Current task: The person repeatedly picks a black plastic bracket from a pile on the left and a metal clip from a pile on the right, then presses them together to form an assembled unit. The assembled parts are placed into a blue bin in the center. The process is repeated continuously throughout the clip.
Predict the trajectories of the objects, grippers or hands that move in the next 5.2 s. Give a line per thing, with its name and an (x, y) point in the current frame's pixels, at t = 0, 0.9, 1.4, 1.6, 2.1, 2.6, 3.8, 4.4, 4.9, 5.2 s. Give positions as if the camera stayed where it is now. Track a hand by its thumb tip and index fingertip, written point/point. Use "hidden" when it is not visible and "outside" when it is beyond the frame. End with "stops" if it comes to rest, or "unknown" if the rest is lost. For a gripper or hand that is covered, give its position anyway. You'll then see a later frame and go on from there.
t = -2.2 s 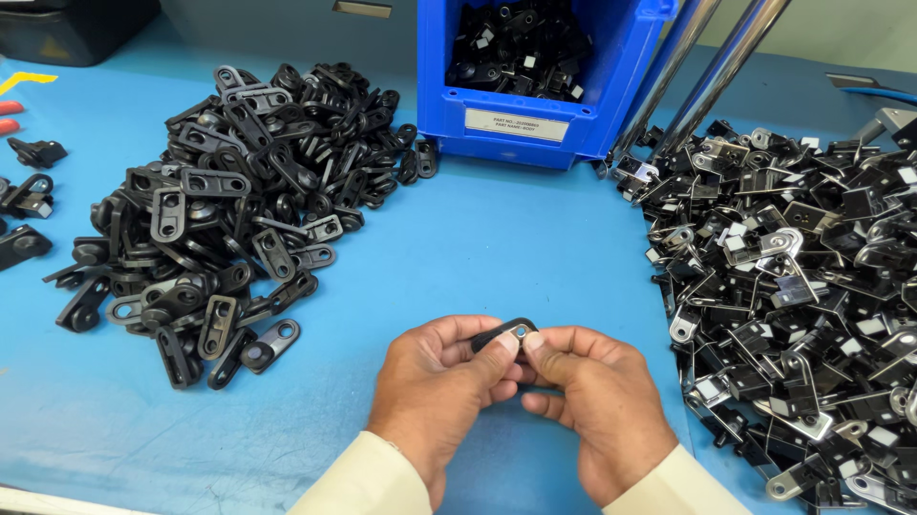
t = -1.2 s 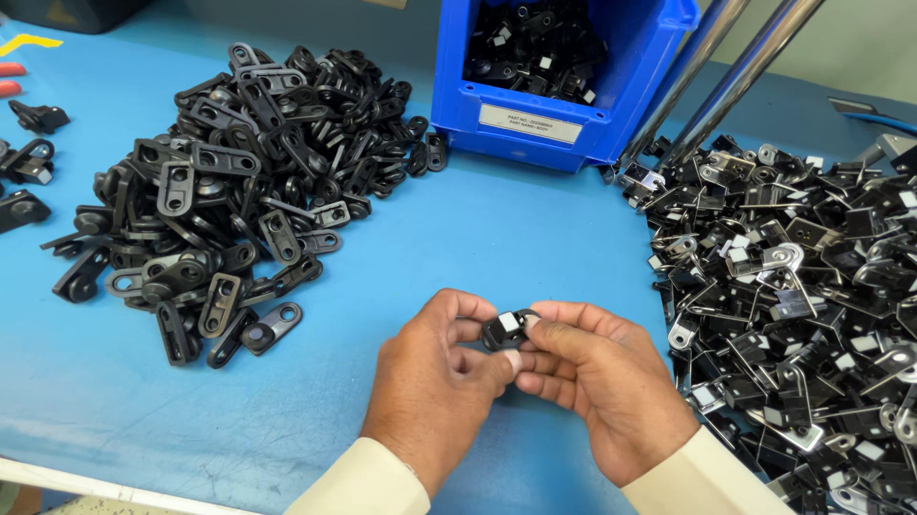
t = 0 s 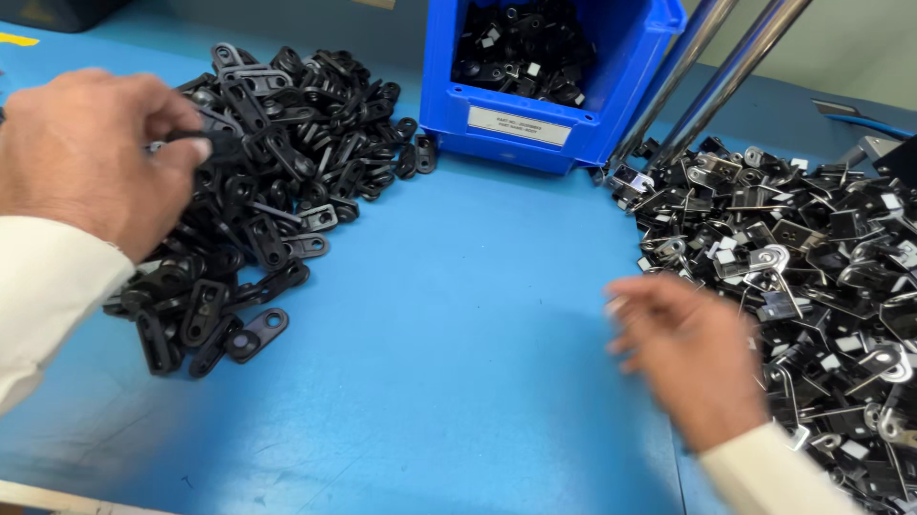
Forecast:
black plastic bracket: (198, 140) (480, 372) (477, 374) (476, 374) (477, 370) (488, 376) (495, 356) (497, 370) (495, 358) (493, 350)
metal clip with white pad: hidden (557, 257) (556, 276) (537, 297) (541, 315) (508, 361) (503, 353) (511, 353) (508, 349) (508, 345)
left hand: (197, 145)/(182, 120) (467, 357)/(463, 353) (466, 361)/(454, 357) (466, 358)/(454, 355) (463, 357)/(453, 365) (476, 352)/(468, 361) (473, 370)/(469, 365) (503, 342)/(487, 332) (475, 359)/(467, 309) (496, 360)/(466, 331)
right hand: (619, 309)/(604, 293) (552, 271)/(562, 249) (534, 291)/(549, 267) (548, 298)/(550, 282) (533, 326)/(550, 299) (507, 377)/(522, 338) (491, 357)/(504, 340) (511, 350)/(506, 337) (500, 344)/(508, 334) (504, 339)/(505, 338)

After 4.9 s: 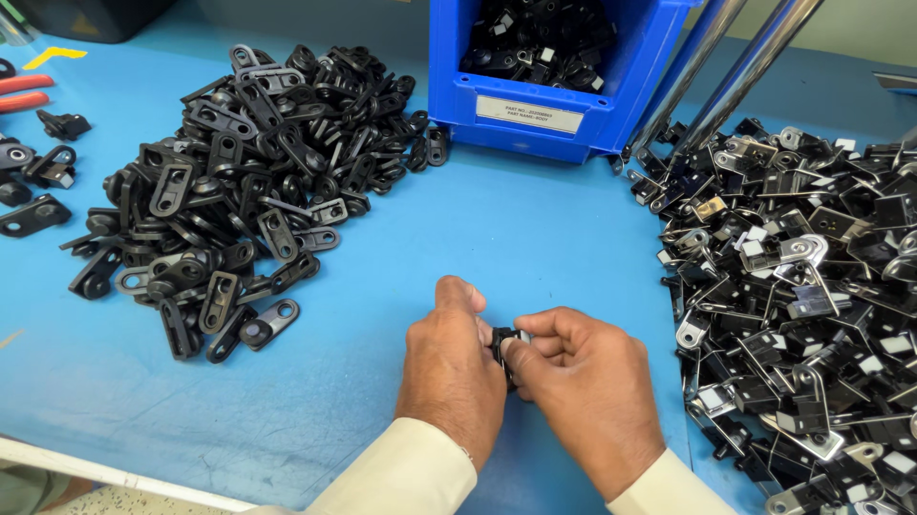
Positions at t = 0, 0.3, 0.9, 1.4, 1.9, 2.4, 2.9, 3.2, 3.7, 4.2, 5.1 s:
black plastic bracket: (502, 352) (501, 344) (501, 344) (503, 353) (495, 337) (508, 352) (487, 326) (497, 335) (493, 316) (489, 300) (508, 328)
metal clip with white pad: (516, 343) (516, 339) (514, 341) (517, 343) (508, 331) (503, 344) (482, 320) (497, 327) (489, 310) (482, 297) (524, 330)
left hand: (480, 353)/(474, 302) (503, 354)/(473, 324) (513, 347)/(482, 329) (477, 347)/(467, 331) (516, 355)/(491, 319) (515, 363)/(510, 327) (494, 336)/(483, 306) (505, 344)/(496, 309) (497, 329)/(481, 299) (500, 303)/(465, 285) (525, 320)/(517, 316)
right hand: (507, 338)/(517, 328) (511, 333)/(514, 332) (523, 323)/(518, 331) (510, 334)/(516, 332) (524, 320)/(521, 308) (524, 338)/(525, 359) (512, 352)/(500, 339) (516, 336)/(504, 358) (517, 345)/(511, 358) (513, 335)/(505, 332) (549, 330)/(533, 338)

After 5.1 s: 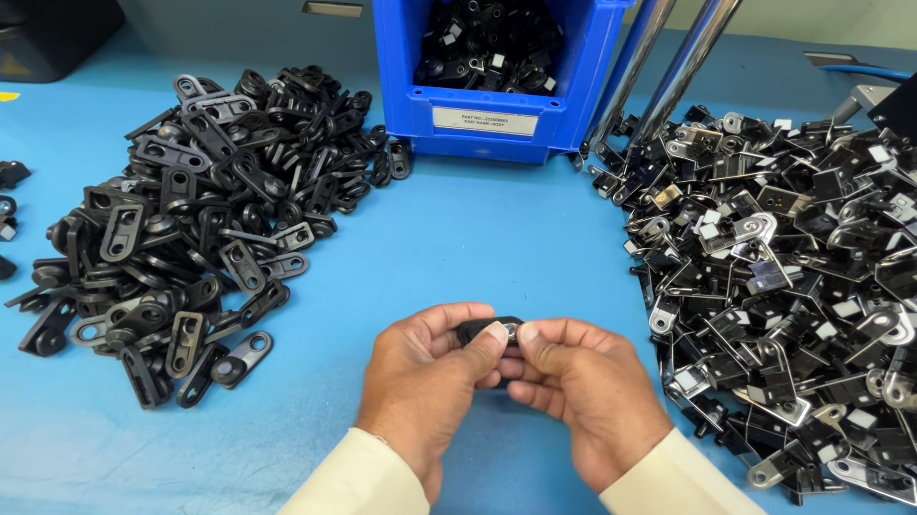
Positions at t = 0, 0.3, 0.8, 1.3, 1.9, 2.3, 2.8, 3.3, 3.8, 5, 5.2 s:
black plastic bracket: hidden hidden hidden hidden hidden (167, 138) (443, 295) (438, 320) (456, 346) (456, 372) (459, 371)
metal clip with white pad: hidden hidden hidden hidden hidden hidden hidden (544, 267) (551, 278) (516, 335) (500, 356)
left hand: (502, 323)/(495, 318) (490, 309)/(492, 319) (512, 336)/(495, 314) (487, 339)/(481, 322) (131, 177)/(120, 157) (153, 133)/(125, 113) (435, 300)/(442, 300) (435, 324)/(432, 301) (460, 345)/(442, 333) (441, 370)/(425, 381) (450, 370)/(443, 357)
right hand: (528, 329)/(513, 339) (526, 325)/(510, 351) (529, 324)/(517, 317) (531, 322)/(521, 328) (511, 291)/(506, 288) (526, 344)/(518, 340) (596, 182)/(623, 159) (548, 278)/(541, 258) (547, 285)/(556, 255) (506, 353)/(519, 315) (497, 372)/(508, 337)

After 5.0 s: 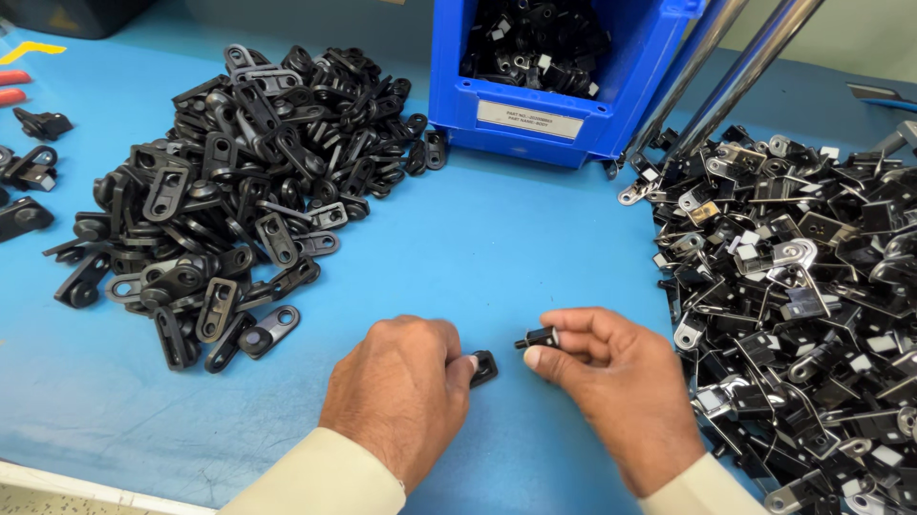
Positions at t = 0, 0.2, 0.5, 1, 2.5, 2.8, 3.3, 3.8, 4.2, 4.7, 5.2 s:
black plastic bracket: (479, 369) (481, 368) (487, 375) (489, 373) (492, 353) (485, 351) (482, 362) (478, 342) (493, 356) (485, 354) (488, 338)
metal clip with white pad: (539, 339) (520, 358) (512, 359) (504, 355) (500, 350) (502, 349) (499, 349) (494, 338) (485, 346) (485, 348) (486, 329)
left hand: (464, 366)/(446, 375) (473, 367)/(466, 353) (481, 366)/(465, 364) (469, 363)/(461, 360) (471, 376)/(468, 359) (474, 361)/(477, 327) (479, 364)/(458, 339) (490, 363)/(475, 318) (499, 367)/(491, 331) (488, 366)/(483, 331) (493, 353)/(489, 308)
right hand: (528, 356)/(543, 319) (518, 374)/(529, 340) (505, 368)/(517, 341) (498, 367)/(517, 336) (488, 359)/(493, 348) (492, 352)/(498, 327) (498, 343)/(494, 342) (487, 341)/(489, 324) (508, 345)/(506, 366) (511, 353)/(506, 367) (504, 352)/(496, 373)

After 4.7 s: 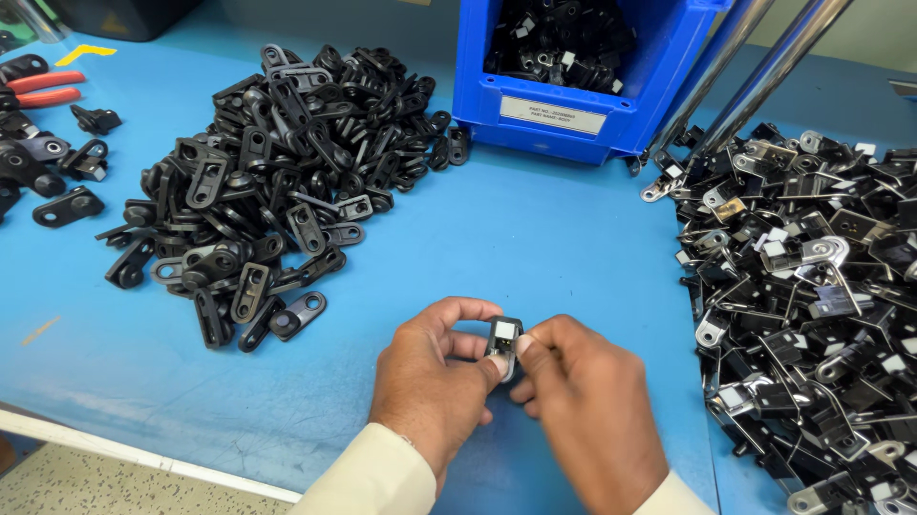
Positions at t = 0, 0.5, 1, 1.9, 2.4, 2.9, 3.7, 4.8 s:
black plastic bracket: (503, 346) (506, 330) (497, 304) (519, 315) (522, 309) (533, 310) (537, 319) hidden
metal clip with white pad: (503, 340) (505, 321) (490, 298) (509, 316) (529, 312) (531, 313) (539, 321) hidden
left hand: (506, 357)/(501, 323) (511, 343)/(507, 300) (504, 309)/(483, 277) (527, 312)/(515, 305) (523, 306)/(516, 295) (520, 297)/(520, 306) (530, 302)/(527, 313) (253, 276)/(241, 236)
right hand: (529, 346)/(523, 360) (521, 344)/(513, 365) (528, 334)/(519, 339) (545, 322)/(543, 337) (559, 306)/(547, 322) (548, 310)/(537, 323) (557, 311)/(540, 317) (576, 317)/(567, 315)

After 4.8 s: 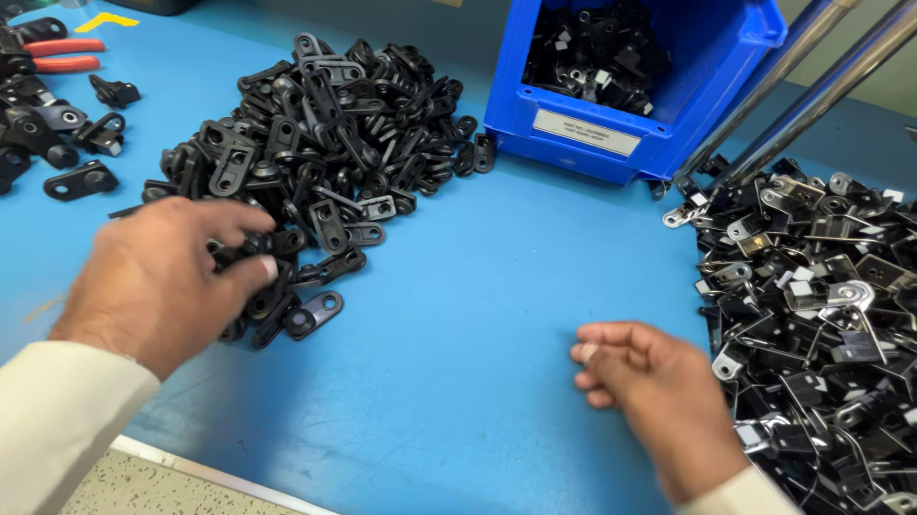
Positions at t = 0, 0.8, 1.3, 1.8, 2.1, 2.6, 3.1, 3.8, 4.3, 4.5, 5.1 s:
black plastic bracket: (265, 246) (490, 333) (503, 357) (528, 386) (531, 381) (530, 370) (525, 360) (516, 363) (515, 369) (504, 364) (515, 369)
metal clip with white pad: (685, 212) (621, 273) (580, 311) (553, 368) (548, 373) (546, 370) (542, 368) (533, 368) (528, 367) stops
black plastic bracket: (274, 320) (328, 339) (338, 338) stops
left hand: (269, 272)/(259, 229) (491, 317)/(482, 303) (506, 336)/(488, 340) (510, 355)/(500, 365) (511, 363)/(506, 375) (512, 384)/(507, 376) (532, 379)/(513, 336) (535, 380)/(503, 355) (517, 393)/(506, 356) (514, 383)/(499, 339) (520, 377)/(516, 340)
right hand: (590, 339)/(580, 335) (665, 215)/(700, 203) (577, 329)/(588, 296) (541, 372)/(563, 346) (539, 381)/(557, 350) (534, 383)/(545, 352) (549, 353)/(551, 359) (541, 354)/(538, 362) (531, 354)/(533, 360) (536, 355)/(536, 337) (540, 353)/(533, 372)

